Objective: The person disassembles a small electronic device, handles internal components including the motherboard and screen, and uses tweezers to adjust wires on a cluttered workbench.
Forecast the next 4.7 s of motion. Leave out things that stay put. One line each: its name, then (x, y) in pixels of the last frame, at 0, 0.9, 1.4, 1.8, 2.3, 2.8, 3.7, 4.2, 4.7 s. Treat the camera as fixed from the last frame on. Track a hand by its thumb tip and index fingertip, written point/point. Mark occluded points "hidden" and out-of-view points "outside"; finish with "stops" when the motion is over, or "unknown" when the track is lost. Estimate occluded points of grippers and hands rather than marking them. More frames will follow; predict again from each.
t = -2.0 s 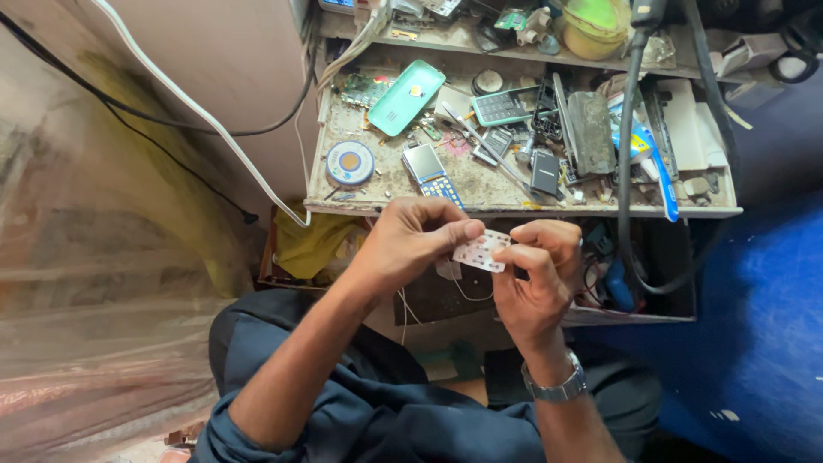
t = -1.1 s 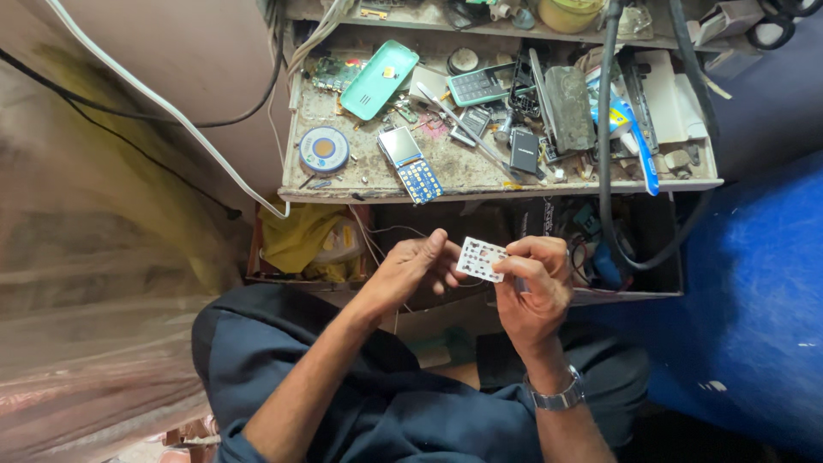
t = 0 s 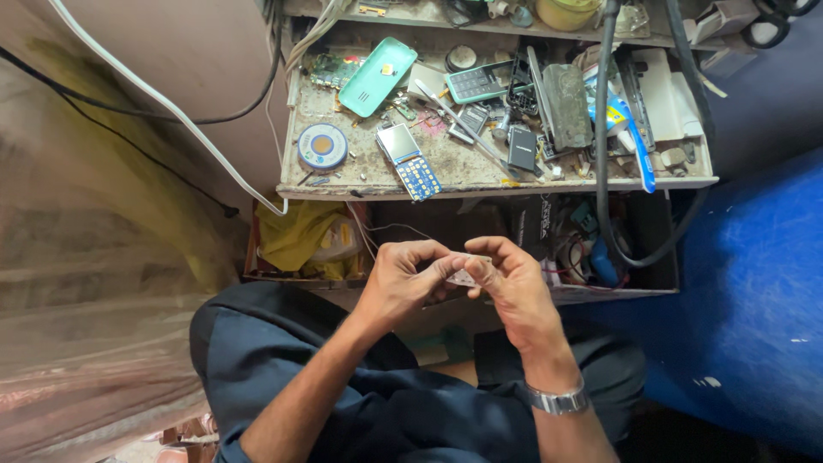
white keypad membrane sheet: (465, 273) (461, 266) (468, 262) (466, 262) (465, 263) (462, 276) (496, 246) (515, 241) (520, 252)
left hand: (459, 259)/(461, 268) (447, 252)/(453, 261) (434, 250)/(440, 262) (436, 256)/(449, 252) (448, 254)/(455, 262) (441, 273)/(445, 267) (387, 168)/(383, 146) (445, 165)/(387, 133) (425, 172)/(394, 128)
right hand: (474, 265)/(468, 249) (484, 263)/(476, 263) (484, 263)/(477, 262) (481, 262)/(474, 261) (479, 263)/(471, 263) (510, 274)/(476, 262) (508, 249)/(504, 234) (518, 235)/(522, 229) (523, 248)/(524, 236)

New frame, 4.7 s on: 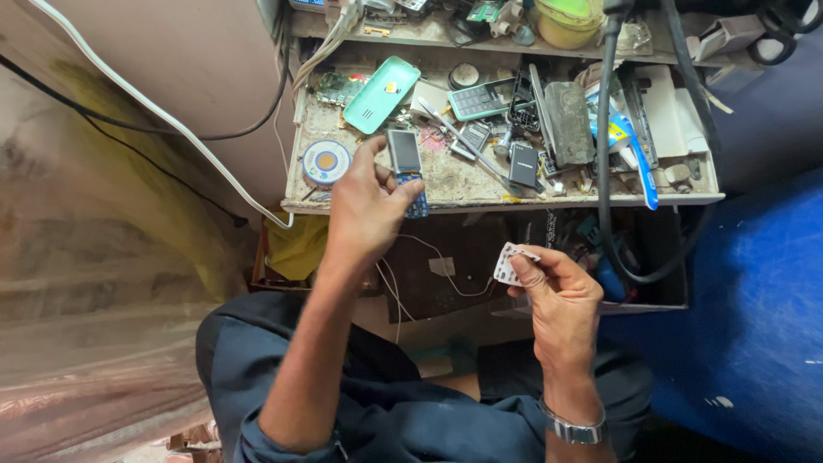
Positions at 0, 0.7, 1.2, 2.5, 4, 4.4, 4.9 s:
white keypad membrane sheet: (514, 265) (458, 303) (441, 332) (475, 330) (474, 327) stops
blue phone motherboard with screen: (408, 172) (420, 253) (437, 295) stops
left hand: (419, 185)/(390, 141) (417, 261)/(424, 257) (428, 283)/(435, 284) (430, 281)/(440, 271) (430, 287)/(438, 279) stops
right hand: (517, 261)/(519, 249) (476, 295)/(467, 286) (450, 322)/(446, 316) (489, 325)/(495, 314) (487, 332)/(487, 315) (486, 334)/(487, 315) (480, 337)/(480, 317)

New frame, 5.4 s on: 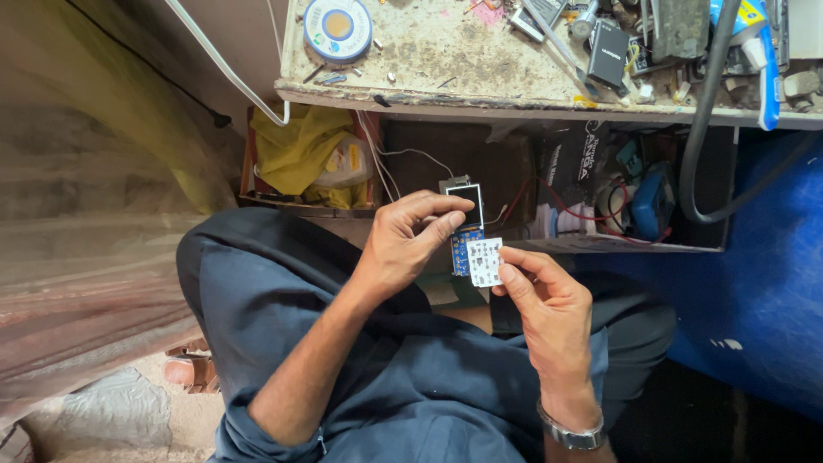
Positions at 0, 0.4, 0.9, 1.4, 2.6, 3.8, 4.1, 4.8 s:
left hand: (459, 218)/(467, 206) (461, 223)/(469, 209) (463, 226)/(470, 210) (467, 236)/(474, 209) (464, 246)/(476, 210) (456, 247)/(474, 211) stops
right hand: (501, 271)/(499, 249) (486, 268)/(484, 247) (485, 262)/(484, 240) (485, 259)/(483, 237) (485, 259)/(487, 235) (482, 258)/(486, 233) (482, 256)/(492, 234) (478, 262)/(497, 232)

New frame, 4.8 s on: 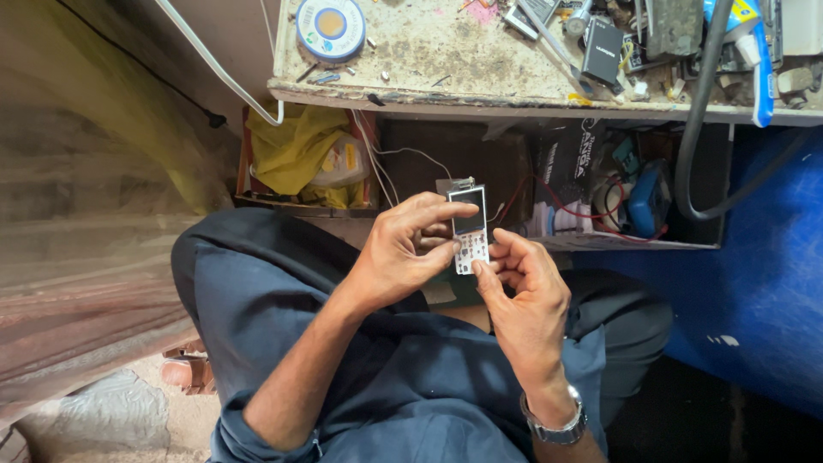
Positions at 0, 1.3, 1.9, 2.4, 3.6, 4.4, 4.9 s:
white keypad membrane sheet: (471, 252) (489, 252) (494, 236) (491, 237) (478, 239) stops
blue phone motherboard with screen: (468, 229) (467, 251) (486, 255) (485, 254) stops
left hand: (452, 247)/(472, 212) (446, 243)/(448, 199) (486, 251)/(495, 247) (486, 252)/(491, 245) (477, 250)/(478, 234) (482, 255)/(486, 236) (484, 256)/(487, 233)
right hand: (476, 263)/(495, 233) (511, 260)/(496, 255) (518, 244)/(518, 220) (509, 241)/(510, 231) (494, 242)/(504, 238) (506, 236)/(503, 231) (502, 238)/(500, 231)

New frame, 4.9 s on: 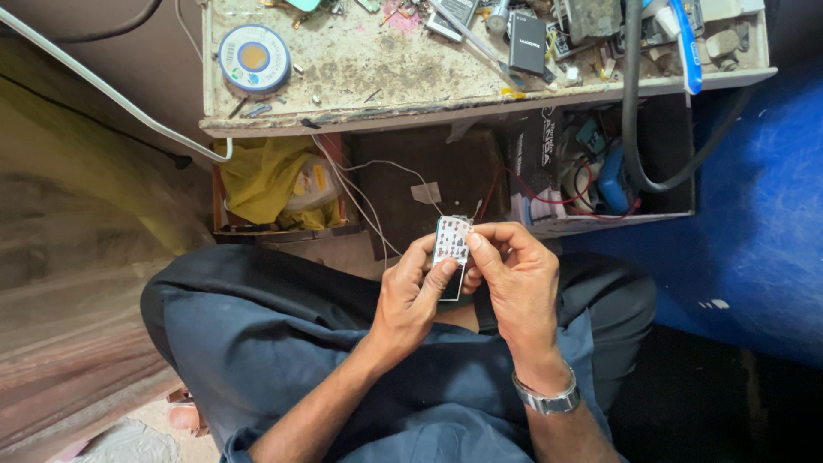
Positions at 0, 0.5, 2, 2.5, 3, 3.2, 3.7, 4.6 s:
left hand: (454, 261)/(456, 237) (451, 259)/(453, 234) (471, 279)/(444, 218) (456, 265)/(449, 224) (450, 261)/(449, 227) stops
right hand: (471, 240)/(469, 233) (474, 239)/(471, 235) (476, 242)/(472, 238) (473, 243)/(469, 240) (468, 255)/(468, 250) (470, 247)/(469, 240) stops

